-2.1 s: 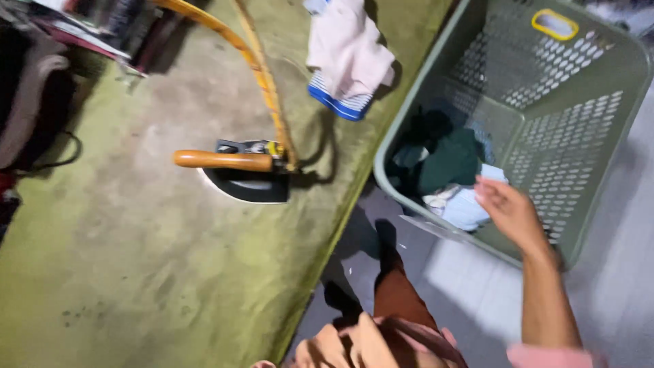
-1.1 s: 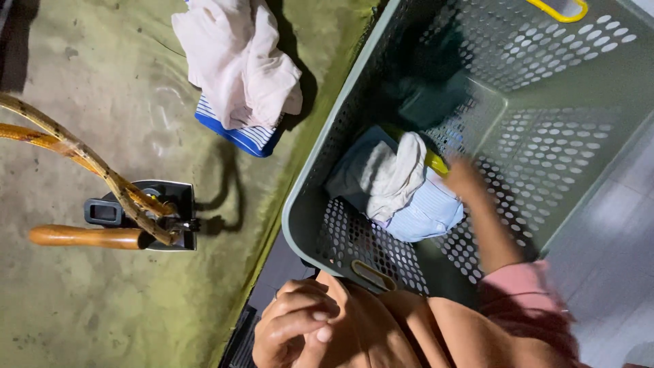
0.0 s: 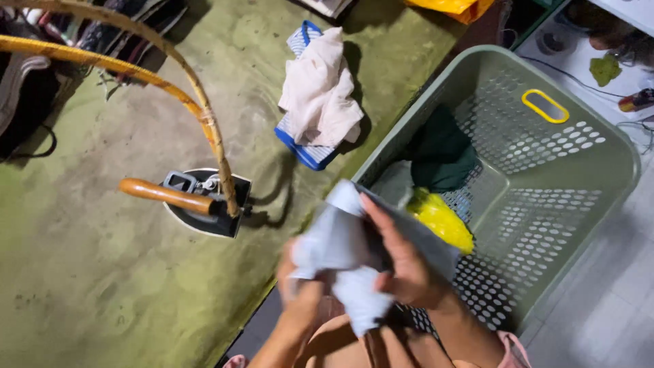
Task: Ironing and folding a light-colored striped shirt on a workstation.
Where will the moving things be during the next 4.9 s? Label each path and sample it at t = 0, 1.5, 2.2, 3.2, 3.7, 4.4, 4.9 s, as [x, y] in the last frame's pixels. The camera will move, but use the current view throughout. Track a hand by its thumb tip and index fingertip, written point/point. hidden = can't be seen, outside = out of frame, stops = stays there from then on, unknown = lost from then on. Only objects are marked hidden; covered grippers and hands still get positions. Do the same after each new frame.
light blue striped shirt: [353, 250] outside outside outside outside outside [72, 353]
black iron with wooden handle: [204, 202] [289, 143] [291, 132] stops
left hand: [319, 277]/[315, 246] outside outside outside outside outside outside
right hand: [372, 288]/[365, 209] [264, 143]/[234, 127] [197, 231]/[179, 235] [306, 241]/[311, 232] [258, 212]/[270, 196] [226, 229]/[204, 225] [171, 173]/[175, 166]

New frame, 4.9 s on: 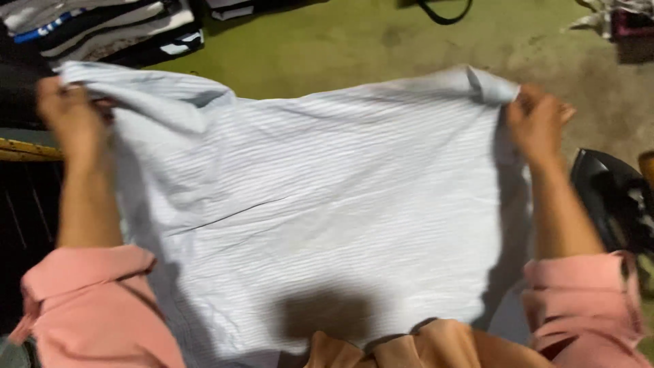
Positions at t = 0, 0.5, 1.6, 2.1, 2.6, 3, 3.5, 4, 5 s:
light blue striped shirt: [317, 210] [326, 190] [366, 171] [368, 166] [334, 189] [331, 188] [318, 187] [293, 227] [285, 245]
black iron with wooden handle: [615, 199] [615, 199] [615, 199] [615, 199] [641, 199] [582, 167] [487, 76] [417, 156] [298, 143]
left hand: [81, 89]/[76, 77] [133, 68]/[116, 33] [235, 99]/[219, 84] [169, 33]/[158, 18] [139, 171]/[136, 178] [151, 190]/[149, 199] [134, 181]/[133, 187] [149, 206]/[151, 208] [152, 203]/[152, 208]
right hand: [499, 105]/[505, 101] [501, 63]/[506, 58] [441, 87]/[452, 49] [440, 81]/[456, 43] outside [621, 161]/[653, 131] [508, 56]/[526, 39] [431, 150]/[421, 128] [282, 149]/[281, 127]

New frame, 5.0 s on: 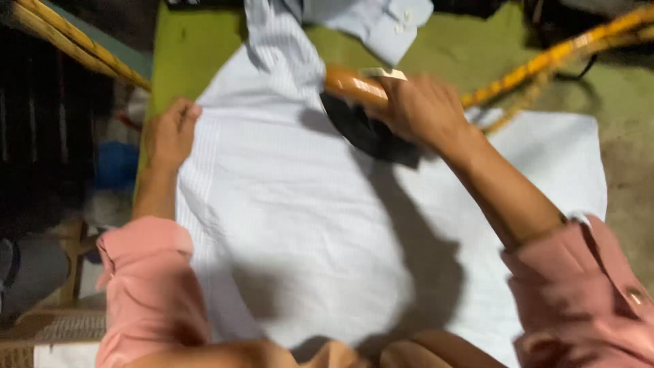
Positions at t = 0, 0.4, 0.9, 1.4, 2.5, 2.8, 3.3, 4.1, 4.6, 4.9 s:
light blue striped shirt: [353, 220] [352, 225] [313, 234] [300, 262] [311, 297] [323, 266] [349, 261] [354, 280] [378, 310] [410, 340]
black iron with wooden handle: [370, 114] [572, 190] [364, 183] [209, 214] [237, 272] [322, 302] [511, 365] [222, 298] [544, 288] [557, 311]
left hand: [197, 113]/[192, 118] [191, 124]/[187, 127] [174, 196]/[170, 192] [144, 300]/[139, 302] [185, 333]/[176, 327] [171, 319]/[174, 321] [164, 298]/[174, 297] [222, 334]/[230, 335] outside/[410, 364] outside
right hand: [378, 120]/[384, 96] [595, 188]/[606, 177] [362, 191]/[353, 153] [200, 211]/[177, 177] [218, 286]/[192, 256] [309, 315]/[290, 281] outside/[530, 339] [205, 306]/[190, 276] [566, 299]/[585, 271] [583, 339]/[592, 300]

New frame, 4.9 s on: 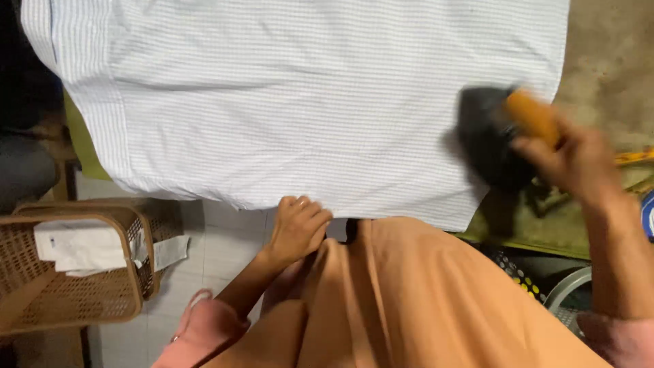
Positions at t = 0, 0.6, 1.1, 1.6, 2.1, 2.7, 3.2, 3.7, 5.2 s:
light blue striped shirt: [307, 102] [241, 83] [241, 83] [267, 73] [252, 64] [303, 50] [312, 62] [314, 67] [327, 71]
black iron with wooden handle: [501, 135] [162, 196] [154, 128] [237, 205] [94, 142] [342, 109] [623, 131] [542, 135] [542, 135]
left hand: [322, 218]/[329, 218] [194, 182]/[176, 182] [181, 190]/[175, 187] [152, 167]/[154, 171] [182, 200]/[188, 202] [172, 204]/[176, 203] [191, 233]/[191, 233] [199, 253]/[196, 247] [93, 110]/[78, 98]
right hand: [520, 151]/[533, 112] [333, 173]/[321, 143] [180, 128]/[164, 103] [381, 185]/[386, 151] [130, 135]/[109, 93] [354, 105]/[353, 80] [611, 122]/outside [441, 202]/[439, 177] [520, 140]/[532, 120]

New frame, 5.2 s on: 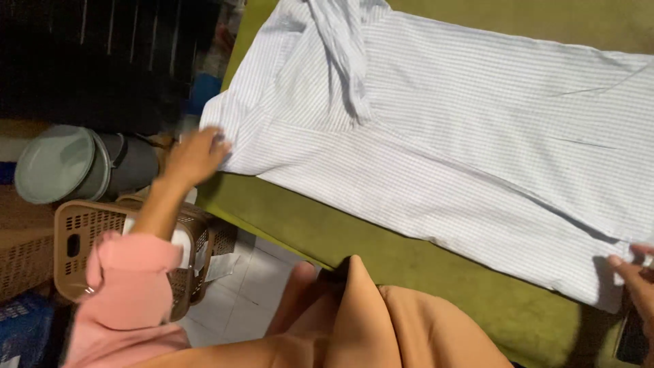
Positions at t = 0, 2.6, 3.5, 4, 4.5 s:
light blue striped shirt: [419, 148] [411, 148] [407, 147] [443, 129] [440, 147]
black iron with wooden handle: [638, 332] [614, 288] [255, 187] [561, 219] outside
left hand: [226, 147]/[217, 135] [226, 173]/[221, 172] [160, 166]/[164, 151] [322, 177]/[314, 148] [326, 179]/[316, 151]
right hand: [615, 264]/[634, 246] [635, 278]/[653, 249] [266, 189]/[264, 177] [573, 241]/[602, 211] outside

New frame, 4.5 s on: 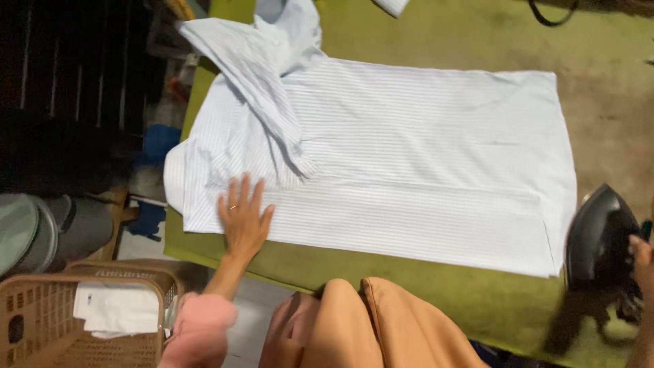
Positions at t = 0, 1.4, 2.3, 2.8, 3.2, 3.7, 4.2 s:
light blue striped shirt: [373, 164] [316, 133] [346, 145] [362, 151] [366, 157] [360, 168] [358, 166]
left hand: [273, 205]/[260, 180] [313, 200]/[306, 163] [320, 196]/[306, 175] [283, 219]/[272, 209] [233, 229]/[225, 218] [199, 227]/[191, 217] [192, 230]/[195, 225]
right hand: [635, 232]/[625, 245] [260, 23]/[262, 18] [530, 178]/[534, 145] [533, 212]/[536, 188] [548, 221]/[570, 198] [381, 154]/[378, 143] [310, 164]/[312, 146]

